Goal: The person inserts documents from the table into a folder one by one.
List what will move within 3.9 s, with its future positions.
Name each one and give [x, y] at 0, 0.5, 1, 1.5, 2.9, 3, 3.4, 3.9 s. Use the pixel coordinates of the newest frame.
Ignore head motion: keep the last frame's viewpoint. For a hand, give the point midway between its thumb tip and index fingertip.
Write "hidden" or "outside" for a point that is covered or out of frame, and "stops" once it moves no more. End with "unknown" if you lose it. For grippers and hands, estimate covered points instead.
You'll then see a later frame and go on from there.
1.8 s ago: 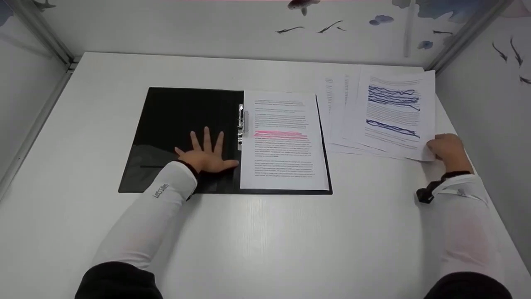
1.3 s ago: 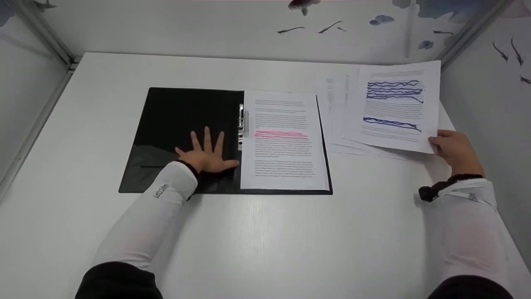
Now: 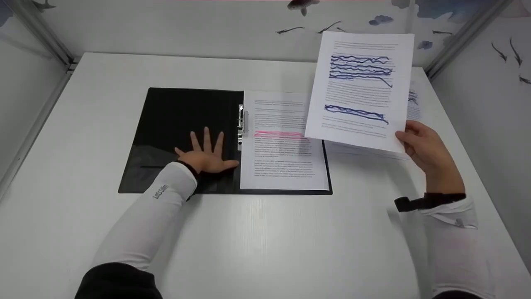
printed sheet with two blue scribbled bands: [359, 90] [359, 90] [327, 112] [322, 113] stops
left hand: [235, 149] [271, 118] stops
right hand: [397, 127] [396, 128] [369, 139] [361, 139] [361, 139] [360, 138] [360, 138] [366, 137]

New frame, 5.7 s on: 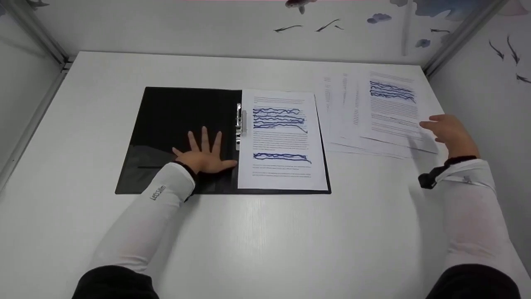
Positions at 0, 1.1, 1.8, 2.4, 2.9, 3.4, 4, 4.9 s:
printed sheet with one blue scribbled band: [394, 106] [392, 110] [389, 113] [386, 114] [383, 112] [384, 106] [385, 97] [319, 108]
right hand: [429, 122] [419, 146] [428, 141] [428, 138] [428, 136] unknown

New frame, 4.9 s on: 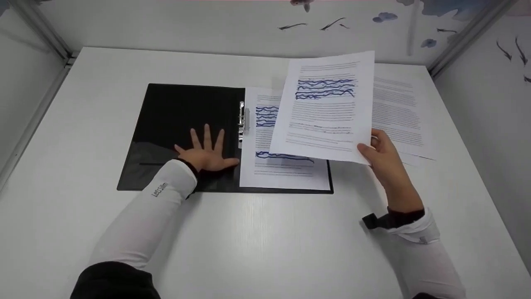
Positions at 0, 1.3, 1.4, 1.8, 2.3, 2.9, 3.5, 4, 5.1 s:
printed sheet with one blue scribbled band: [324, 107] [289, 131] [289, 130] [289, 131] stops
right hand: [362, 138] [330, 153] [330, 153] [329, 152] [327, 151] [329, 153] [335, 154] [352, 140] [435, 126]

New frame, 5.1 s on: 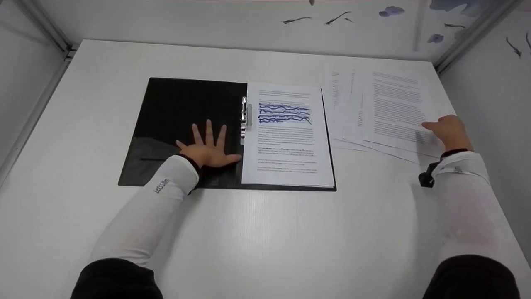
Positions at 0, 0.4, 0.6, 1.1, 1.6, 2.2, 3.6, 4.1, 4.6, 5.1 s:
unmarked printed sheet: [398, 109] [398, 109] [398, 108] [399, 109] [399, 109] [399, 110] [398, 90] [373, 85] [333, 100] [310, 126]
right hand: [434, 124] [434, 131] [431, 134] [429, 136] [429, 135] [428, 134] [438, 120] [412, 115] [377, 125] [354, 138]

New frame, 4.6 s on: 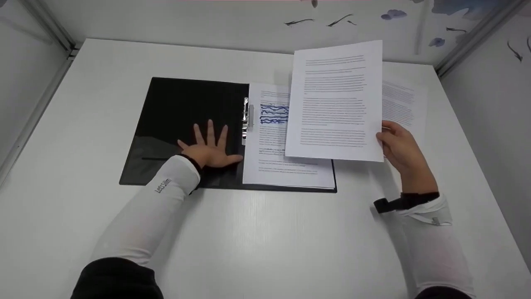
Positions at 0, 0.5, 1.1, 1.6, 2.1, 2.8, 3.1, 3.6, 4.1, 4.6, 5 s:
unmarked printed sheet: [334, 102] [311, 128] [298, 133] [288, 133] stops
right hand: [378, 128] [355, 140] [342, 147] [333, 148] [333, 149] [333, 150] [332, 150] [339, 143] [371, 121] [403, 109] [425, 122]

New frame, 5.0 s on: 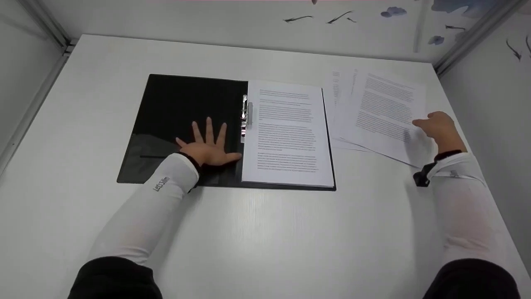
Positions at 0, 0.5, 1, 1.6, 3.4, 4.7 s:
unmarked printed sheet: [386, 112] [386, 112] [387, 112] [388, 111] [390, 102] [318, 122]
right hand: [424, 120] [422, 129] [414, 130] [418, 129] [429, 120] [359, 124]

